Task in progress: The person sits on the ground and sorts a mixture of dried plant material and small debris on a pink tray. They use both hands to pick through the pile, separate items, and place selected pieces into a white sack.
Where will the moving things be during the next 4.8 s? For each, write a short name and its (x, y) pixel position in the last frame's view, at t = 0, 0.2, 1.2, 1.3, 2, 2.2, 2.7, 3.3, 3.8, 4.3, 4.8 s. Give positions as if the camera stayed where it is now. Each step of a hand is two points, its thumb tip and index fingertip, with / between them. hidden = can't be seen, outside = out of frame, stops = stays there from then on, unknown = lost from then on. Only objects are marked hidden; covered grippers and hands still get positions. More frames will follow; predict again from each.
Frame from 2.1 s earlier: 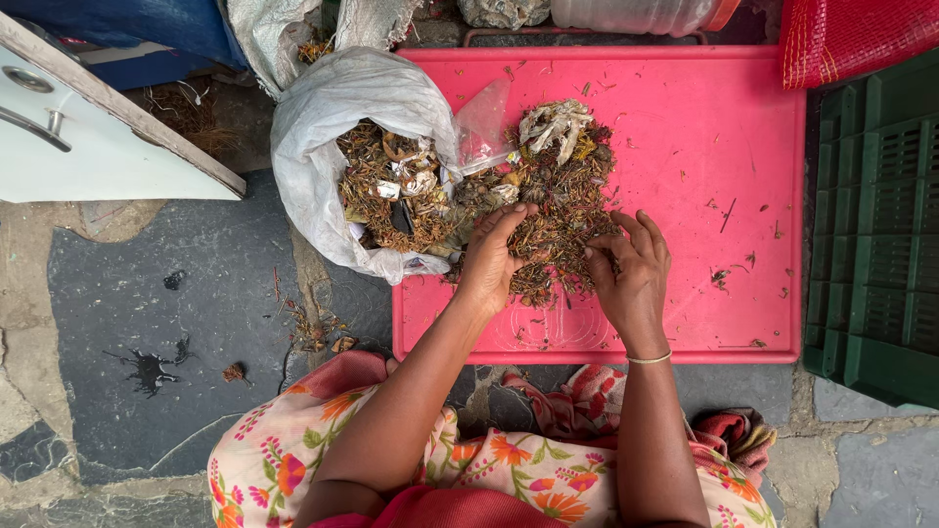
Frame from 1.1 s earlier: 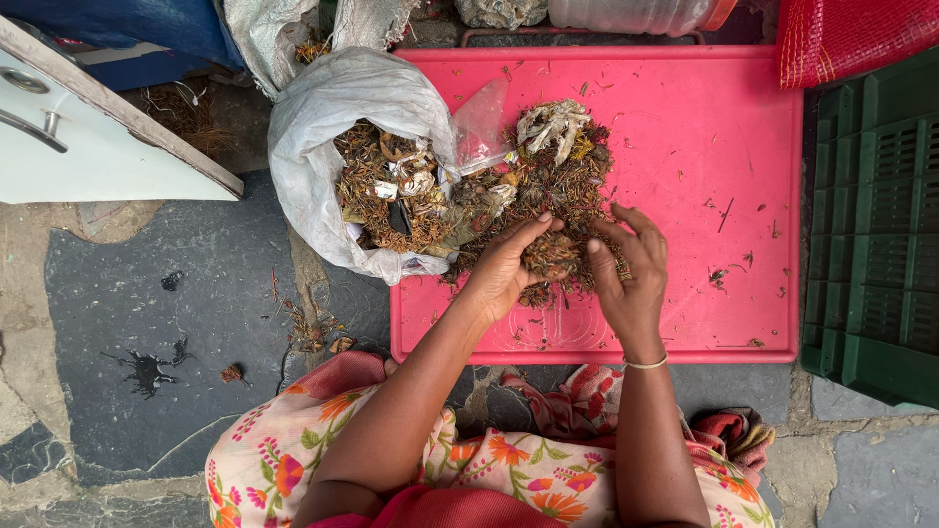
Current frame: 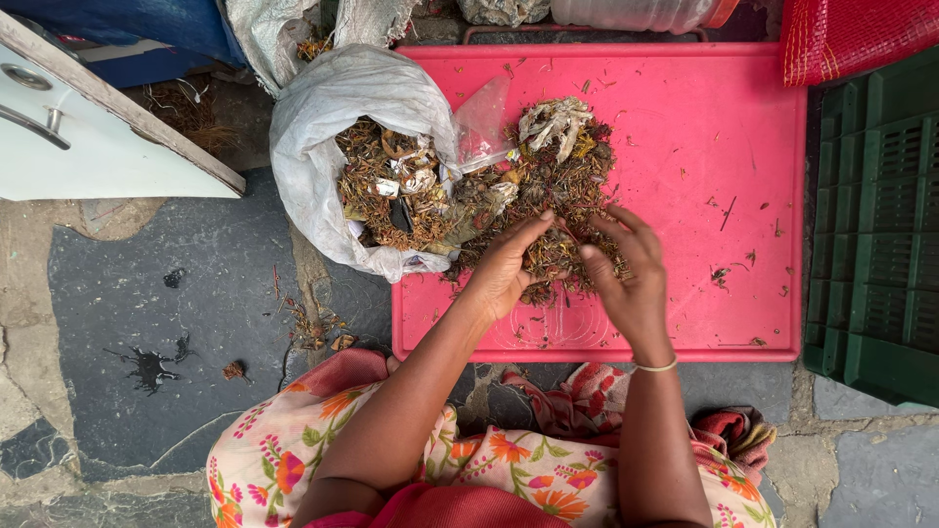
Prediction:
pile of dried plant material: (555, 210) (555, 210) (555, 207) (555, 207) (558, 210) (558, 210) (557, 211) (554, 204) (536, 225) stops
left hand: (545, 219)/(556, 223) (554, 231)/(560, 227) (567, 238)/(574, 237) (574, 245)/(579, 235) (560, 223)/(566, 224) (558, 220)/(563, 220) (550, 228)/(555, 223) (565, 235)/(568, 221) (408, 172)/(412, 147) (367, 129)/(338, 101) (381, 143)/(344, 106)
right hand: (583, 251)/(593, 221) (601, 254)/(612, 238) (572, 265)/(573, 245) (580, 262)/(585, 237) (616, 275)/(617, 261) (623, 258)/(628, 250) (595, 243)/(597, 236) (579, 246)/(580, 233) (583, 240)/(584, 231) (575, 245)/(574, 234) (568, 249)/(566, 240)

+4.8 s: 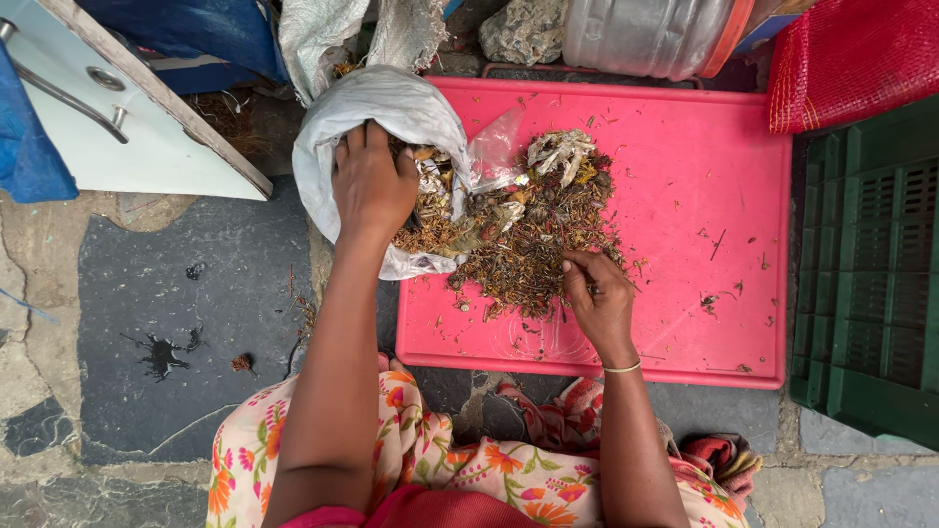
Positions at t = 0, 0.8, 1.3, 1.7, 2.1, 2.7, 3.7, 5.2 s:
white woven sack: (379, 164) (392, 171) (402, 173) (402, 169) (400, 168) (389, 180) (396, 173) (412, 175)
pile of dried plant material: (538, 239) (560, 245) (576, 250) (548, 248) (548, 248) (558, 260) (540, 258) (540, 258)
left hand: (406, 156)/(376, 123) (397, 186)/(400, 165) (388, 194)/(371, 156) (381, 205)/(372, 152) (377, 209)/(375, 152) (391, 208)/(386, 155) (374, 199)/(367, 148) (470, 242)/(471, 214)
right hand: (567, 262)/(566, 254) (534, 265)/(536, 225) (512, 242)/(513, 207) (417, 222)/(409, 187) (406, 176)/(407, 149) (503, 215)/(507, 188) (404, 216)/(398, 202) (524, 156)/(509, 136)

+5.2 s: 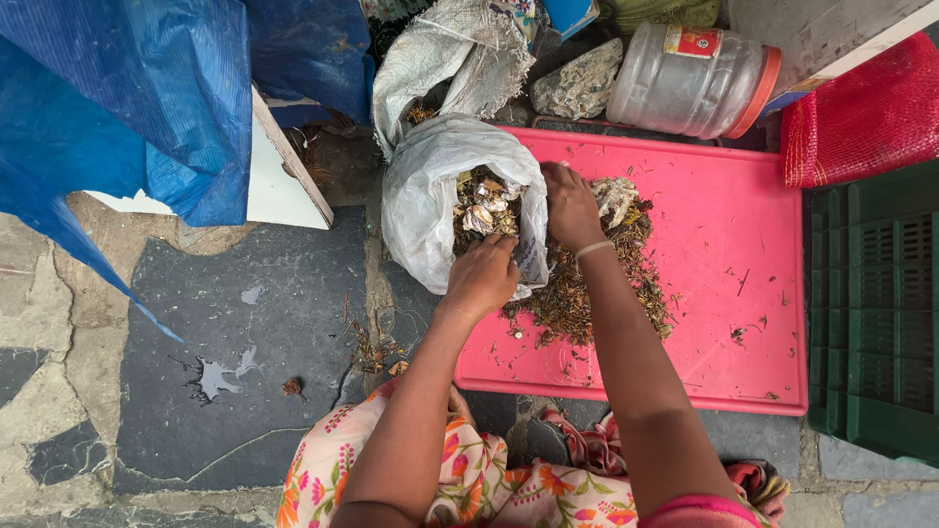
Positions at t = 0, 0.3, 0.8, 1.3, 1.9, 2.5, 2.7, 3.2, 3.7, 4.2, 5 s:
pile of dried plant material: (594, 283) (593, 297) (596, 313) (618, 299) (632, 294) (654, 287) stops
crumpled off-white rag: (613, 199) (613, 199) (625, 236) (627, 259) (649, 269) (667, 271) (636, 268) (675, 282) (614, 262) (653, 317) (619, 285)
small clear plastic bag: hidden (565, 271) (585, 272) (592, 286) (608, 281) (637, 273) stops
left hand: (513, 266)/(512, 241) (517, 267)/(516, 242) (520, 270)/(517, 244) (577, 266)/(580, 256) (581, 286)/(573, 271) (585, 283)/(590, 284) (558, 261)/(565, 261) (596, 284)/(605, 277) (519, 229)/(526, 230) (613, 357)/(629, 319) (575, 263)/(589, 269)
right hand: (556, 191)/(542, 172) (571, 255)/(568, 244) (632, 193)/(640, 186) (612, 304)/(619, 271) (623, 293)/(624, 280) (627, 305)/(629, 286) (653, 298)/(652, 288) (606, 328)/(634, 273) (662, 303)/(650, 311) (657, 318)/(636, 321) (624, 310)/(620, 297)

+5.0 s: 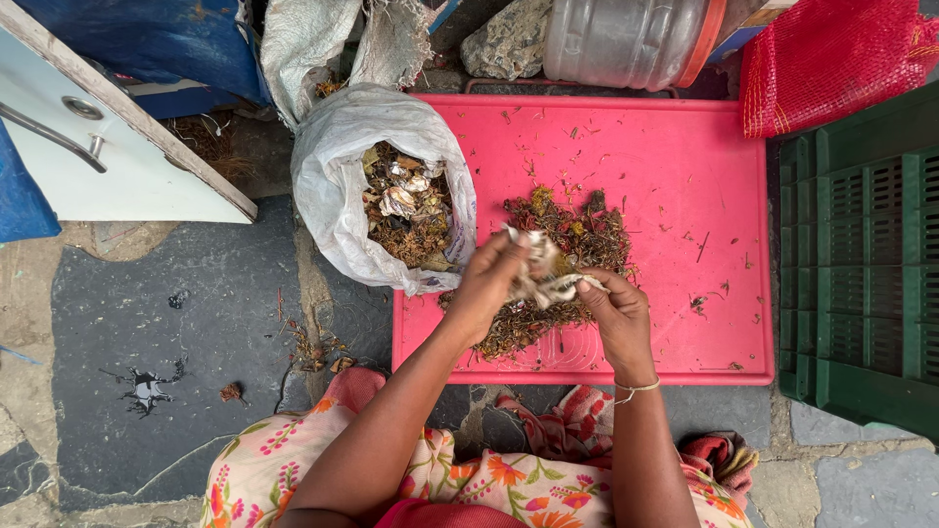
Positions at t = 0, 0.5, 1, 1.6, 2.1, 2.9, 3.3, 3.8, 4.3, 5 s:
crumpled off-white rag: (543, 274) (420, 185) (414, 178) stops
small clear plastic bag: (523, 274) (523, 274) (523, 274) (454, 224) (453, 207) (443, 206) stops
tan dried peel piece: hidden hidden hidden (541, 270) (541, 270) (546, 270) (548, 269) (453, 212) (455, 219) (458, 230)
left hand: (522, 243)/(539, 247) (438, 221)/(402, 177) (440, 215)/(447, 200) (440, 228)/(460, 205) (464, 227)/(429, 182) (488, 231)/(497, 218) (538, 280)/(534, 249) (457, 217)/(454, 199) (486, 223)/(480, 213) (512, 265)/(526, 248)
right hand: (584, 288)/(580, 273) (590, 274)/(584, 260) (565, 295)/(546, 281) (569, 292)/(562, 274) (561, 284)/(551, 272) (558, 287)/(536, 259) (551, 284)/(554, 264) (554, 280)/(562, 252) (513, 294)/(516, 262) (526, 294)/(525, 272)

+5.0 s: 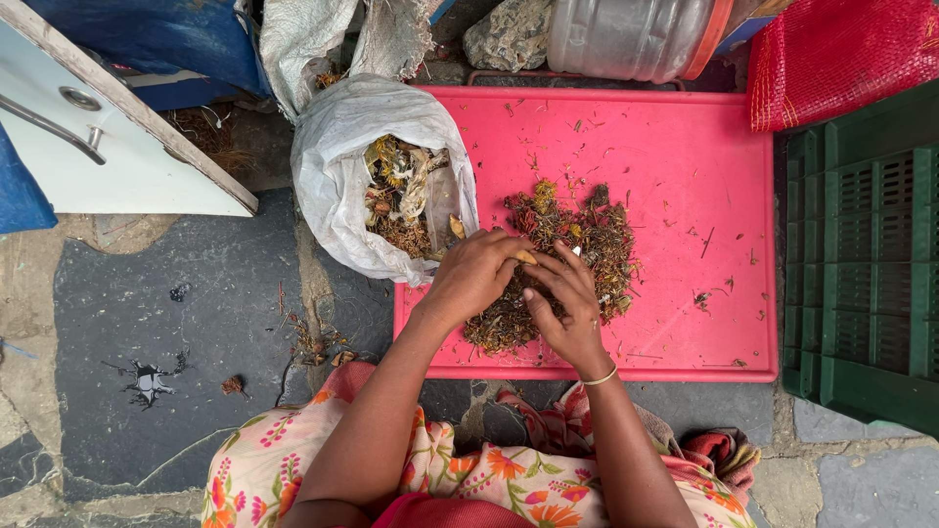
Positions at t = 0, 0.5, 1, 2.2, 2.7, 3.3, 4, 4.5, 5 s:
tan dried peel piece: (524, 257) (457, 204) stops
string of dried red and yellow flowers: (537, 207) (537, 207) (537, 210) (530, 257) (532, 260) (549, 258) (560, 263) (573, 264) (592, 265)
left hand: (513, 262)/(527, 244) (462, 209)/(453, 185) (525, 247)/(528, 237) (511, 218)/(537, 225) (500, 217)/(522, 225) (557, 277)/(559, 267) (552, 286)/(554, 254) (558, 298)/(562, 255) (567, 316)/(575, 258)
right hand: (527, 291)/(526, 268) (587, 261)/(588, 244) (552, 273)/(556, 259) (561, 278)/(564, 258) (602, 263)/(608, 245) (586, 271)/(585, 252) (607, 256)/(610, 246) (619, 251)/(623, 246) (651, 251)/(655, 247)

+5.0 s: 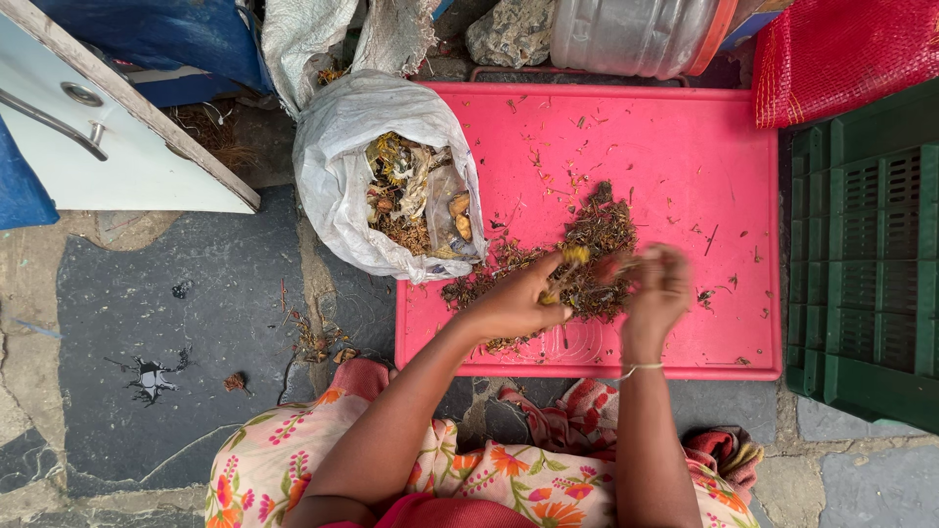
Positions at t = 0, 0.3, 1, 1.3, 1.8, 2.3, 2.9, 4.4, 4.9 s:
string of dried red and yellow flowers: (594, 264) (632, 254) (563, 261) (569, 263) (565, 263) (582, 275) (593, 288) (603, 265) (575, 276)
left hand: (569, 316)/(578, 257) (544, 249)/(545, 227) (555, 265)/(563, 244) (552, 283)/(566, 255) (557, 276)/(558, 265) (568, 299)/(572, 286) (571, 311)/(567, 300) (545, 276)/(557, 236) (551, 273)/(565, 241)
right hand: (654, 250)/(659, 246) (696, 249)/(689, 241) (580, 270)/(581, 258) (608, 260)/(602, 249) (606, 259)/(613, 244) (623, 255)/(633, 248) (632, 258)/(641, 251) (640, 253)/(642, 238) (556, 294)/(557, 271)

